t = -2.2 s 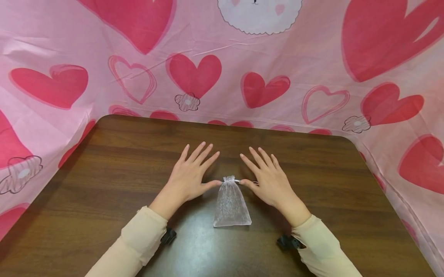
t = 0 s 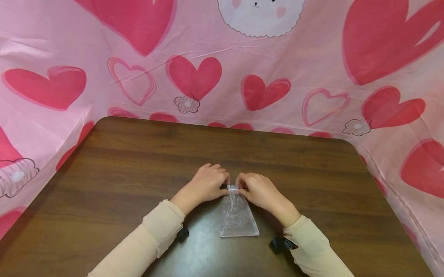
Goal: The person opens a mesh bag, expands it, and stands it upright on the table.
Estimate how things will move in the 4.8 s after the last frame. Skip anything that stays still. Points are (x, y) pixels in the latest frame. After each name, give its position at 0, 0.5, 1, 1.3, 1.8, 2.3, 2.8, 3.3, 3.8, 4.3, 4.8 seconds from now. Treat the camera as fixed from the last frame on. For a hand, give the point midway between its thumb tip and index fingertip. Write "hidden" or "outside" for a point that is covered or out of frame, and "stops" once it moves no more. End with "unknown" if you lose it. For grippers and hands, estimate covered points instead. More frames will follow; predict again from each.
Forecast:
sheer white mesh drawstring bag: (237, 213) (236, 215) (232, 215) (232, 211) (233, 207) (234, 206) (233, 204) stops
left hand: (228, 192) (229, 189) (232, 189) (230, 187) (230, 186) (230, 185) (227, 184) (225, 183) (220, 181) stops
right hand: (237, 192) (238, 192) (238, 193) (240, 187) (241, 187) (243, 187) (245, 186) (248, 185) (251, 184) stops

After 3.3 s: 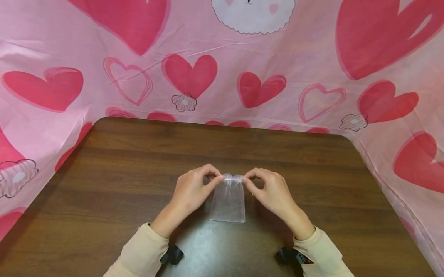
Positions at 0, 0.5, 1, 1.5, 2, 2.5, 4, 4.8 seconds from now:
left hand: (222, 180) (217, 177) (217, 177) (215, 176) (214, 179) (212, 179) (211, 176) (214, 175)

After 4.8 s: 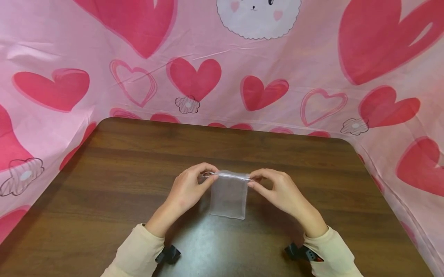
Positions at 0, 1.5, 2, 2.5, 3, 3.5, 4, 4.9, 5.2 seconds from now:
sheer white mesh drawstring bag: (230, 195) (234, 189) (234, 188) (235, 184) (235, 184) (234, 181) (236, 173) (232, 172) (233, 179)
left hand: (218, 176) (219, 185) (218, 182) (221, 184) (221, 185) (220, 182) (222, 183) (218, 178) (217, 176)

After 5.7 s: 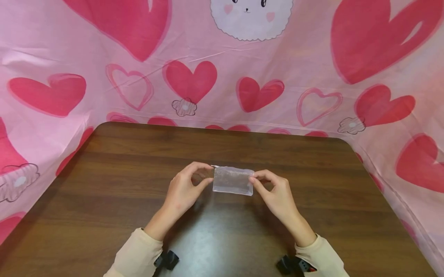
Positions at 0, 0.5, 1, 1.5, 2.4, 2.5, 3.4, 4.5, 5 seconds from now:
sheer white mesh drawstring bag: (233, 179) (231, 185) (229, 187) (230, 189) (230, 193) (230, 193) (232, 191) (238, 183) (233, 171)
left hand: (212, 176) (217, 182) (215, 180) (216, 182) (222, 186) (222, 186) (225, 184) (235, 178) (227, 167)
right hand: (251, 181) (249, 182) (254, 178) (251, 181) (244, 187) (245, 187) (241, 184) (244, 174) (249, 167)

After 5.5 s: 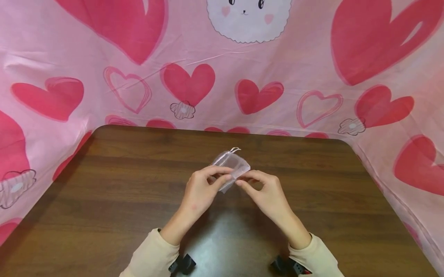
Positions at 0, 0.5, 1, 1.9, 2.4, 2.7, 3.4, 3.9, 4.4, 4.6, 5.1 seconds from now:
sheer white mesh drawstring bag: (231, 168) (232, 177) (234, 179) (234, 183) (230, 185) (230, 181) (234, 184) (234, 185) (232, 188) stops

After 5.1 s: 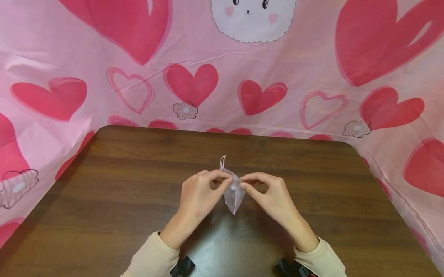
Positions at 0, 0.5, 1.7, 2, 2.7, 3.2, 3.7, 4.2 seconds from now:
left hand: (231, 180) (233, 181) (235, 178) (238, 185) (236, 186) (231, 186) (235, 189) (227, 179)

